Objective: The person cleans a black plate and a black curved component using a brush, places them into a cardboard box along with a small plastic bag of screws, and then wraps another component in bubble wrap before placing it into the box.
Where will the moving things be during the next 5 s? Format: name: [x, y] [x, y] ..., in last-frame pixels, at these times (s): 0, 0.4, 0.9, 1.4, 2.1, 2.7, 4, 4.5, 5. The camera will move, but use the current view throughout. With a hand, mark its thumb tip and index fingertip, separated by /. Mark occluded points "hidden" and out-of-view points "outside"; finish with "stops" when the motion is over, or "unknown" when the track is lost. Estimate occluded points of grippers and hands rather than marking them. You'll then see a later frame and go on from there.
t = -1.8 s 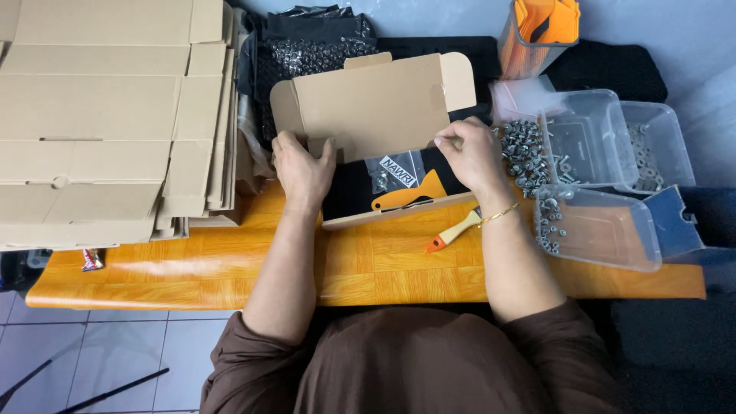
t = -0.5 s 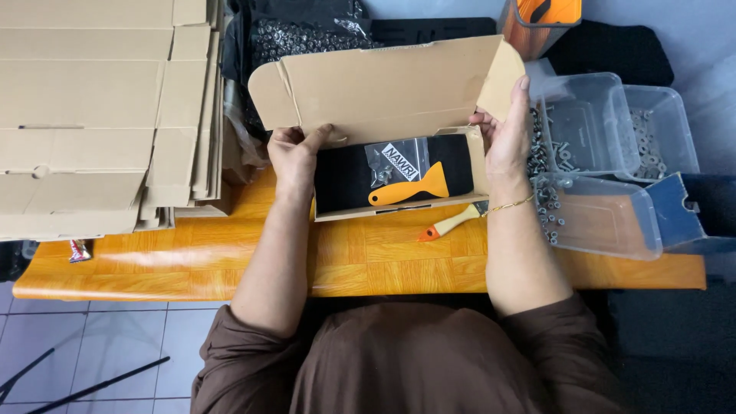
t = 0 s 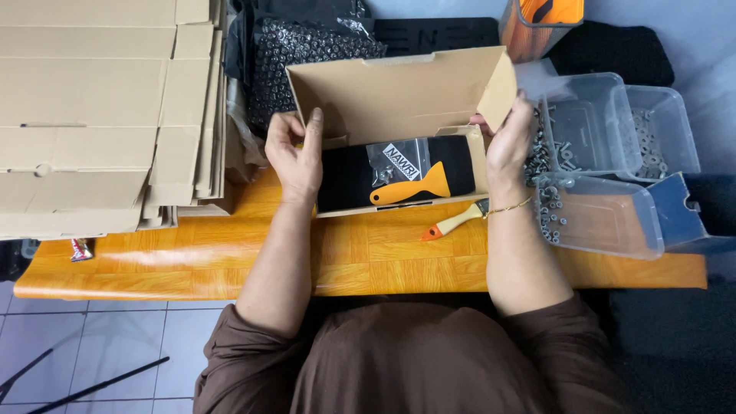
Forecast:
cardboard box: [400, 132] [398, 136] [399, 130] [402, 113] [400, 107] [401, 96] stops
black bubble wrap sheet: [301, 52] [301, 52] [301, 52] [301, 52] [271, 35] hidden [412, 94] [407, 88] [431, 87]
left hand: [314, 112]/[301, 134] [296, 113]/[306, 136] [324, 125]/[300, 104] [326, 87]/[314, 77] [289, 101]/[286, 95] [316, 88]/[282, 77] [392, 114]/[387, 104] [380, 101]/[374, 102] [384, 108]/[366, 114]
right hand: [514, 88]/[489, 98] [494, 101]/[481, 113] [473, 96]/[481, 103] [478, 94]/[491, 82] [475, 106]/[507, 77] [497, 89]/[515, 69] [462, 121]/[465, 95] [453, 130]/[466, 88] [501, 97]/[505, 88]

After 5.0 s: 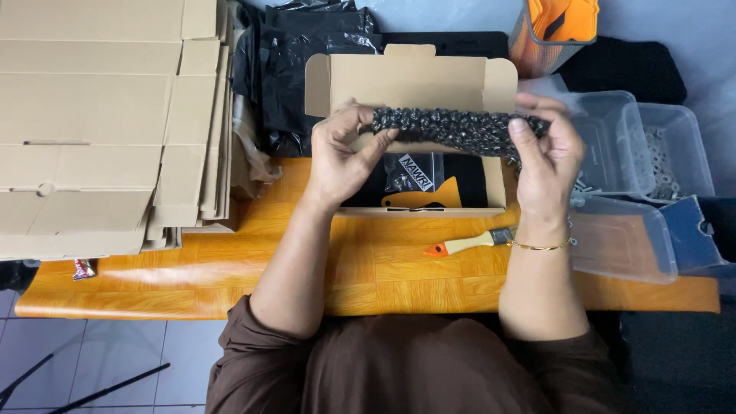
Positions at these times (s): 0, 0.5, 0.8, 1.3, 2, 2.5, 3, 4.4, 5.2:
black bubble wrap sheet: [451, 130] [431, 147] [430, 145] [433, 143] [418, 155] [417, 175] [424, 175] [440, 182] [440, 182]
left hand: [393, 131]/[375, 138] [394, 136]/[374, 85] [382, 129]/[356, 84] [379, 149]/[378, 128] [372, 147]/[370, 117] [362, 168]/[373, 152] [405, 184]/[398, 156] [328, 109]/[301, 100] [326, 113]/[322, 109]
right hand: [514, 121]/[518, 112] [490, 129]/[491, 128] [466, 155]/[481, 120] [467, 154]/[478, 143] [474, 148]/[471, 119] [464, 171]/[454, 151] [456, 161]/[450, 148] [494, 125]/[527, 108] [489, 124]/[507, 107]

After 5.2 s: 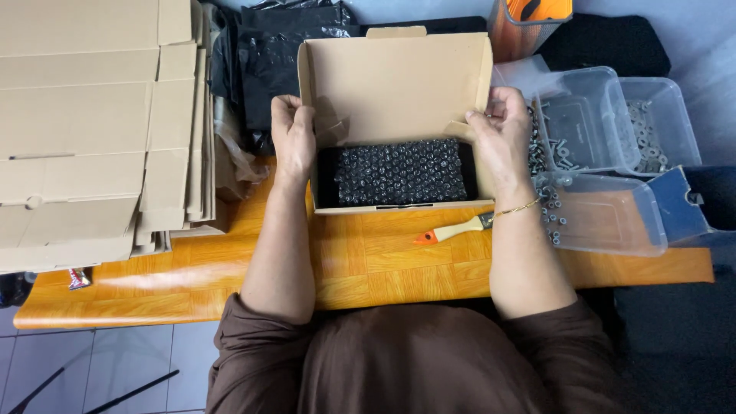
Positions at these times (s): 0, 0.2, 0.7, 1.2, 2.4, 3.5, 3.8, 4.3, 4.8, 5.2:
cardboard box: [399, 124] [394, 120] [402, 120] [390, 115] [397, 121] [398, 135] [398, 146] [402, 155] [404, 166] [409, 163]
left hand: [307, 110]/[303, 106] [313, 114]/[301, 99] [337, 131]/[318, 92] [317, 112]/[304, 101] [325, 116]/[307, 108] [291, 83]/[338, 82] [303, 77]/[313, 106] [315, 137]/[318, 113] [339, 185]/[323, 140] [359, 174]/[325, 137]
right hand: [470, 110]/[487, 91] [474, 111]/[492, 88] [478, 103]/[496, 91] [458, 117]/[471, 101] [477, 103]/[477, 110] [514, 93]/[500, 130] [504, 109]/[489, 125] [494, 159]/[485, 139] [475, 188]/[477, 152] [471, 184]/[489, 146]

